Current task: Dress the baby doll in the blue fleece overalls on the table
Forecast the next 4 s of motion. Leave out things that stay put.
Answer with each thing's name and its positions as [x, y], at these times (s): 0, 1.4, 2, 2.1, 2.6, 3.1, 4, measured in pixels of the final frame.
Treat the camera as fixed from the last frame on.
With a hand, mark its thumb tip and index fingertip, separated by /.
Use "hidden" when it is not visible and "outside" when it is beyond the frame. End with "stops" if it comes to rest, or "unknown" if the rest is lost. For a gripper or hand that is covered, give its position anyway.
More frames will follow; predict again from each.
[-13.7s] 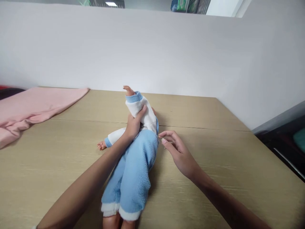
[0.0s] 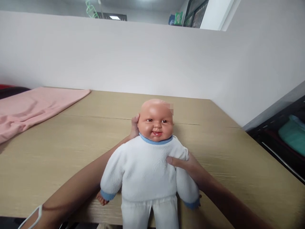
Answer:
baby doll in white top: [150, 178] [152, 140] stops
left hand: [137, 108]/[155, 112] [147, 103]/[156, 107] stops
right hand: [165, 156]/[162, 147] [173, 133]/[174, 129] [174, 134]/[174, 131] stops

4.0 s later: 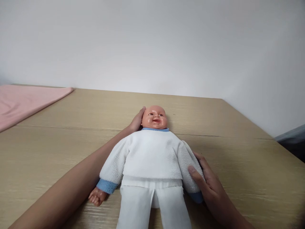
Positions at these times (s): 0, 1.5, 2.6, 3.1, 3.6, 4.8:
baby doll in white top: [153, 163] [152, 169] stops
left hand: [146, 106]/[157, 113] outside outside outside outside unknown

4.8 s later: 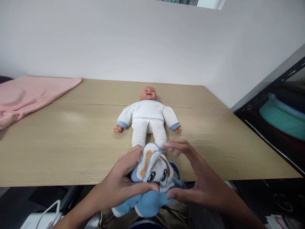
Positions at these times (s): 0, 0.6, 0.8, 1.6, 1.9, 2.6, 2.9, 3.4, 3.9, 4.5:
blue fleece overalls: [149, 188] hidden [147, 183] [156, 175] [157, 179] [150, 180] [153, 173] [146, 170] [146, 172] [150, 174]
left hand: [157, 188]/[151, 172] [152, 200]/[146, 179] [147, 174]/[136, 167] [152, 159]/[156, 149] [142, 193]/[145, 182] [135, 197]/[145, 190] [131, 162]/[140, 172] [143, 167]/[139, 158] [136, 166]/[135, 160] [136, 170]/[137, 158]
right hand: [166, 197]/[164, 147] [160, 210]/[158, 173] [169, 190]/[170, 181] [161, 172]/[152, 157] [159, 176]/[144, 163] outside/[141, 192] [166, 166]/[145, 162] [149, 163]/[143, 160] [150, 167]/[148, 158] [152, 170]/[147, 152]

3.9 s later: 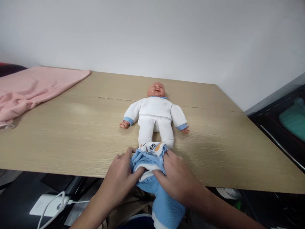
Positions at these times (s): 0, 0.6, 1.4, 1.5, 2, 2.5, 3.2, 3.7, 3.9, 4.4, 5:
baby doll in white top: [155, 111] [155, 111] [155, 111] [155, 111] [156, 100] [157, 100] [158, 103] stops
blue fleece overalls: [156, 178] [158, 181] [158, 168] [158, 164] [160, 152] [161, 145] [161, 139] [162, 138] [162, 137] [166, 137] [166, 136]
left hand: [141, 164]/[140, 158] [141, 167]/[142, 156] [141, 155]/[144, 142] [142, 151]/[145, 139] [143, 141]/[146, 131] [138, 137]/[143, 125] [143, 123]/[145, 128] [139, 117]/[136, 123] [146, 113]/[146, 110] [172, 119]/[174, 120] [167, 121]/[169, 127]
right hand: [155, 166]/[153, 156] [157, 169]/[153, 150] [159, 154]/[154, 139] [160, 150]/[155, 136] [162, 142]/[157, 128] [159, 139]/[155, 133] [168, 131]/[164, 127] [174, 125]/[169, 121] [174, 124]/[170, 121] [177, 135]/[175, 135] [176, 128]/[166, 132]

